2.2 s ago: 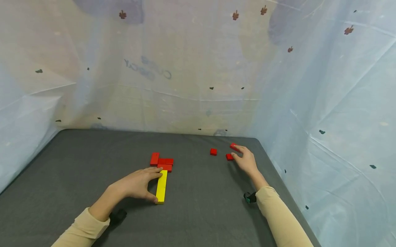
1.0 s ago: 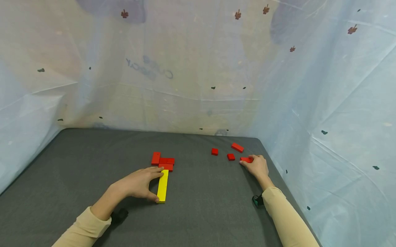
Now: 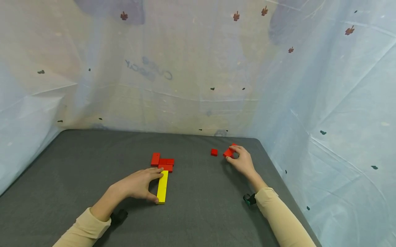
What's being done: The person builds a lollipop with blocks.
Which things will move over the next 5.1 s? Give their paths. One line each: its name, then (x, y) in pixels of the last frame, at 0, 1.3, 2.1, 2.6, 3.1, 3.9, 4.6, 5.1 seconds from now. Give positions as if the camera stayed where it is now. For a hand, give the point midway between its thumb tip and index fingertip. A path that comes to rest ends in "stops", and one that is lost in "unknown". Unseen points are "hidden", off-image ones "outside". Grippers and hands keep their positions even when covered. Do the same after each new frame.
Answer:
red rectangular block: (228, 153) (188, 158) (180, 160) stops
right hand: (226, 153) (185, 158) (176, 161) (173, 161) (173, 161) (185, 156) (215, 157) (228, 156)

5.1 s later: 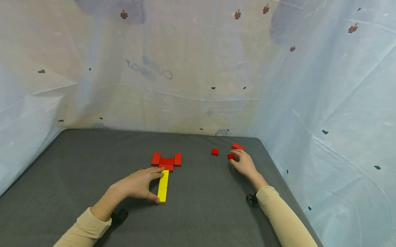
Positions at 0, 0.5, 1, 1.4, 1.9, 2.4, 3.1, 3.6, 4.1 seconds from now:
small red square block: (231, 156) (231, 157) (230, 158) (225, 155) (211, 150) (197, 149) (177, 151) (168, 154) (164, 154)
right hand: (229, 156) (230, 157) (230, 158) (223, 155) (210, 151) (194, 150) (174, 153) (165, 154) (162, 154)

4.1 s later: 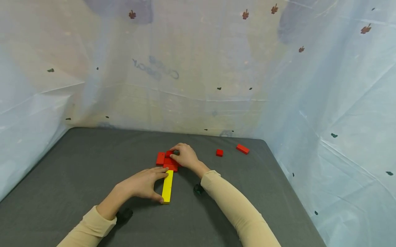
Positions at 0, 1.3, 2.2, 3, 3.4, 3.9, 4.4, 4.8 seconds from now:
small red square block: (220, 152) (220, 152) (220, 152) (220, 152) (219, 153) (219, 154) (210, 151) (198, 150)
right hand: (167, 154) (167, 155) (188, 146) (216, 150) (218, 153) (218, 154) (208, 152) (197, 150)

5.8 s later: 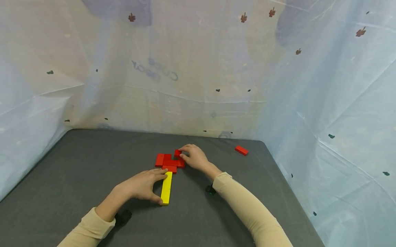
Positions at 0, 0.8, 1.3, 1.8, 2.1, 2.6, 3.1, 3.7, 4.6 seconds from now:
right hand: (176, 153) (173, 155) (172, 156) (173, 157) (175, 154) (193, 146) (219, 143) (237, 146) (241, 150)

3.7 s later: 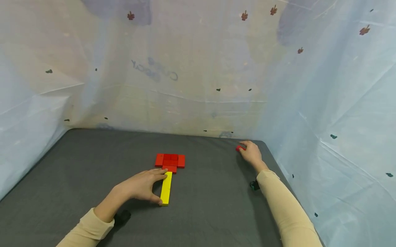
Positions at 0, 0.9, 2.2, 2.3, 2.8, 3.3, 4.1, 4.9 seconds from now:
red rectangular block: (241, 150) (242, 150) (209, 143) (205, 143) (186, 146) (176, 149) (171, 151) (172, 151)
right hand: (238, 146) (241, 150) (207, 144) (203, 144) (184, 147) (174, 149) (169, 151) (173, 151)

